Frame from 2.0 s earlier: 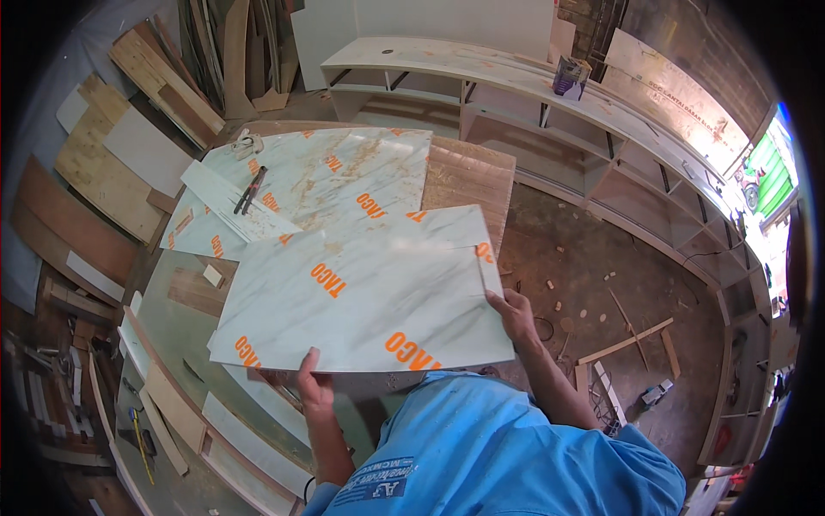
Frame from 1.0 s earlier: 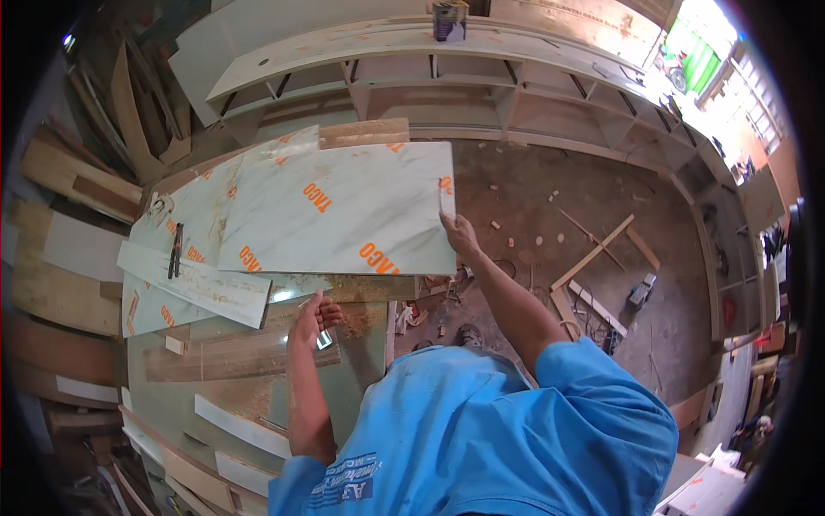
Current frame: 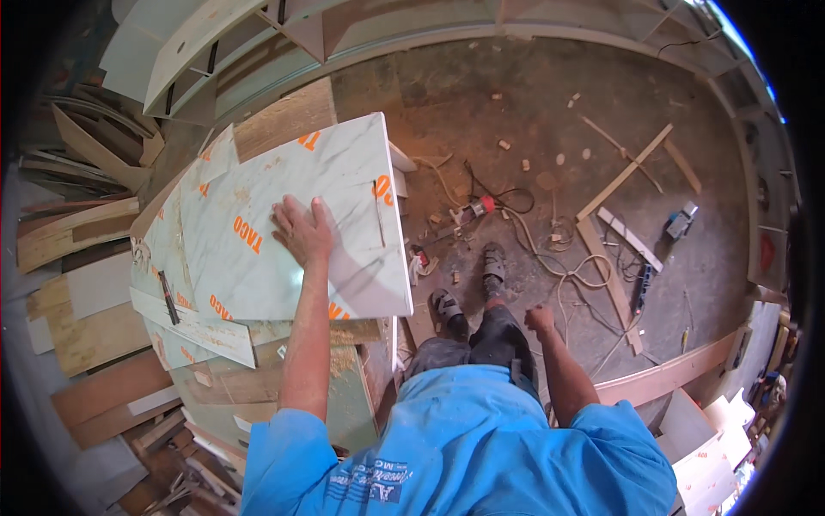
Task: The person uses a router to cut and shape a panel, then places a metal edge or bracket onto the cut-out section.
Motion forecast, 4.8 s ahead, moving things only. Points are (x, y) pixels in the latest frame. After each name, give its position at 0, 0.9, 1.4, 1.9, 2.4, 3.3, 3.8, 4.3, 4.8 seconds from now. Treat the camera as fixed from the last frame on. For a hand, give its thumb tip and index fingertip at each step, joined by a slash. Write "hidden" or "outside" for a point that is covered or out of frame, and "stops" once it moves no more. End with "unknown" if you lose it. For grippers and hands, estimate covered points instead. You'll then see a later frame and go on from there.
red and silver trim router: (473, 210) (470, 211) (481, 207) (479, 280) (435, 377) (422, 330) (361, 223) (348, 238) (347, 236)
left hand: (322, 201)/(289, 196) (303, 207)/(278, 200) (298, 223)/(274, 215) (445, 219)/(442, 207) (440, 279)/(448, 271) (323, 201)/(319, 206) (308, 150)/(284, 144) (315, 144)/(287, 136) (312, 143)/(281, 134)
right hand: (528, 313)/(526, 317) (473, 205)/(472, 210) (483, 210)/(474, 211) (463, 298)/(469, 267) (463, 369)/(451, 324) (449, 308)/(440, 259) (374, 216)/(390, 183) (360, 241)/(377, 194) (353, 244)/(377, 190)

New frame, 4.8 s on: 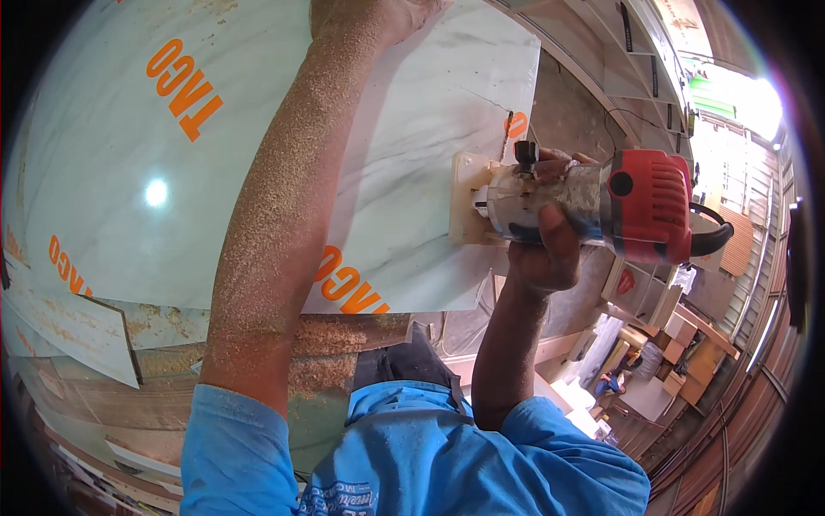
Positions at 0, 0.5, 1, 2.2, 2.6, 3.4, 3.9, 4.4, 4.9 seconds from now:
red and silver trim router: (574, 204) (566, 199) (568, 198) (568, 178) (565, 183) (572, 169) (576, 141) (578, 120) (581, 100)
right hand: (542, 209)/(583, 152) (537, 211)/(577, 149) (537, 213)/(577, 148) (541, 186)/(574, 133) (532, 194)/(559, 135) (553, 171)/(573, 122) (563, 140)/(576, 99) (564, 113)/(576, 81) (565, 89)/(583, 64)

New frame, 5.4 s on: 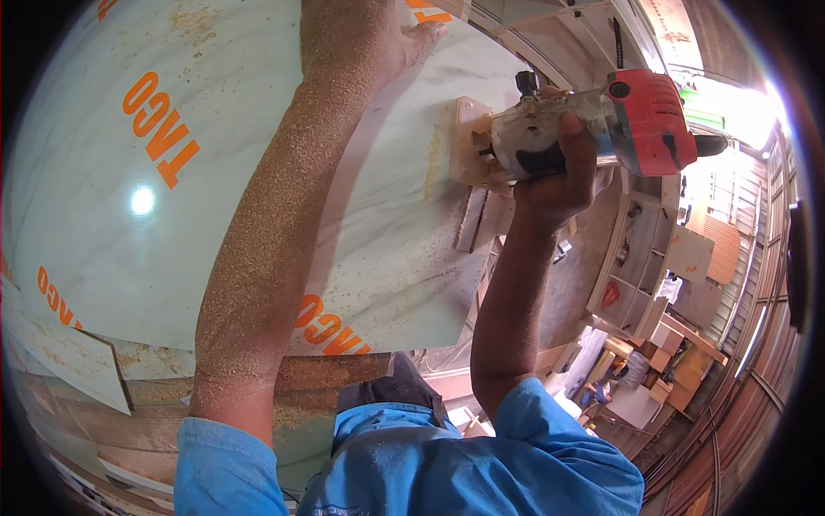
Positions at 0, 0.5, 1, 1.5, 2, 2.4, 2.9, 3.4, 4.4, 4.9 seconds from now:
red and silver trim router: (575, 132) (576, 126) (574, 125) (568, 164) (556, 233) (550, 244) (565, 186) (574, 148) (572, 145) (551, 229)
left hand: (418, 20)/outside (421, 21)/outside (422, 18)/outside (424, 13)/outside (433, 14)/outside stops
right hand: (563, 119)/(577, 101) (562, 109)/(577, 97) (557, 102)/(573, 93) (558, 149)/(574, 121) (540, 229)/(558, 179) (535, 251)/(562, 189) (559, 178)/(572, 139) (575, 136)/(564, 110) (570, 122)/(556, 103) (548, 217)/(548, 177)

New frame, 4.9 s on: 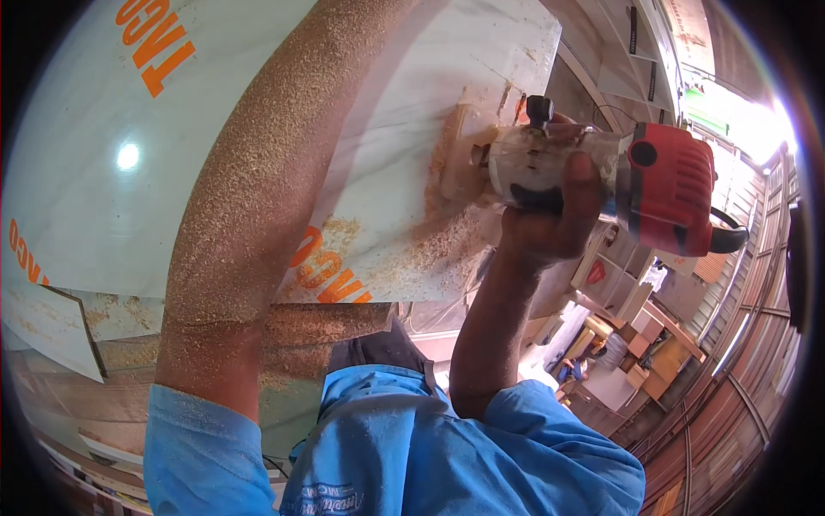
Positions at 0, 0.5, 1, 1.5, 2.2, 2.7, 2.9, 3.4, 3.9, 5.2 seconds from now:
red and silver trim router: (583, 175) (576, 199) (571, 206) (568, 210) (591, 158) (598, 121) (601, 116) (602, 94) (598, 120) (557, 228)
right hand: (584, 160)/(580, 124) (582, 197)/(571, 147) (580, 205)/(568, 157) (576, 218)/(575, 164) (597, 144)/(595, 108) (605, 108)/(604, 87) (612, 103)/(603, 83) (597, 76)/(595, 58) (601, 105)/(596, 80) (550, 241)/(596, 180)

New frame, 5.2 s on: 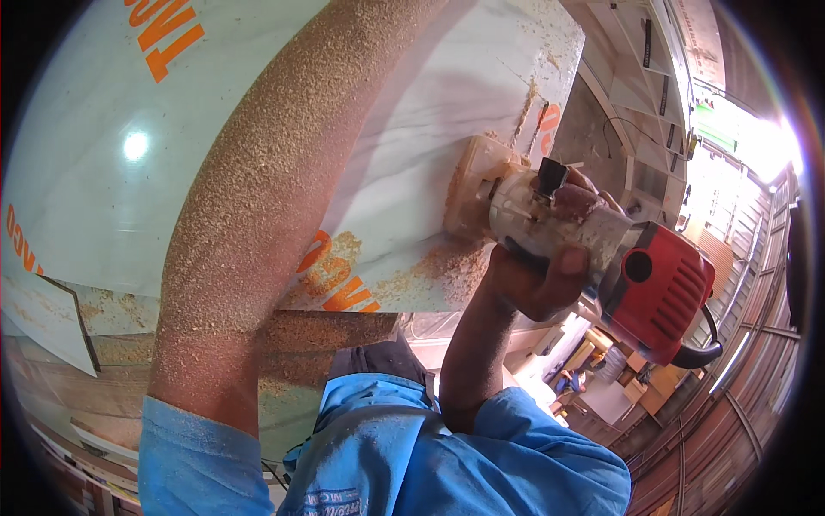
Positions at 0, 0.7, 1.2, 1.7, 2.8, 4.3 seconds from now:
red and silver trim router: (577, 244) (618, 137) (627, 107) (623, 112) (587, 230) (626, 111)
right hand: (572, 259)/(617, 196) (628, 121)/(635, 105) (637, 97)/(626, 75) (624, 93)/(615, 71) (583, 232)/(615, 178) (630, 98)/(624, 78)

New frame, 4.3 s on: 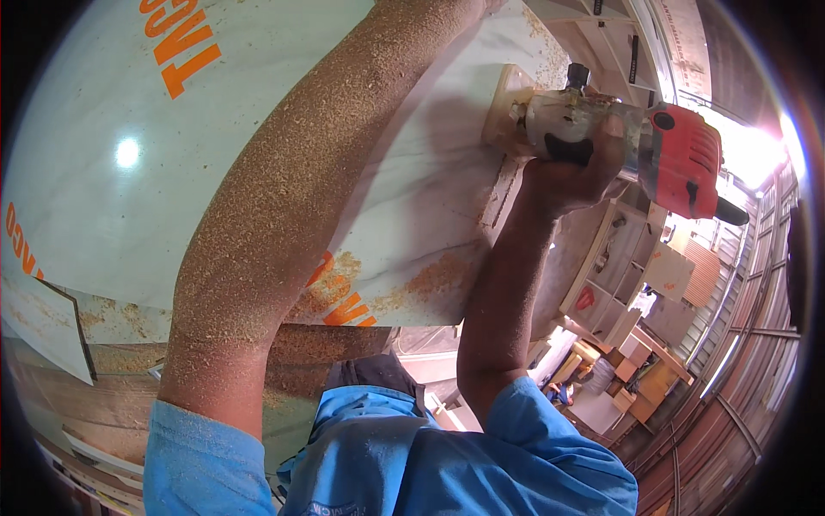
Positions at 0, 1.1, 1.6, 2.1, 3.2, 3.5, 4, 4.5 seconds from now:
red and silver trim router: (606, 137) (604, 137) (597, 190) (663, 238) (624, 151) (619, 149) (614, 141) (619, 131)
left hand: outside outside outside (522, 20)/outside (515, 167)/(539, 84) (513, 164)/(538, 87) (513, 156)/(539, 96) (529, 144)/(531, 99)
right hand: (610, 126)/(605, 105) (590, 109)/(597, 100) (573, 170)/(589, 149) (669, 235)/(671, 205) (630, 138)/(627, 118) (624, 132)/(622, 116) (600, 121)/(622, 114) (609, 108)/(629, 105)

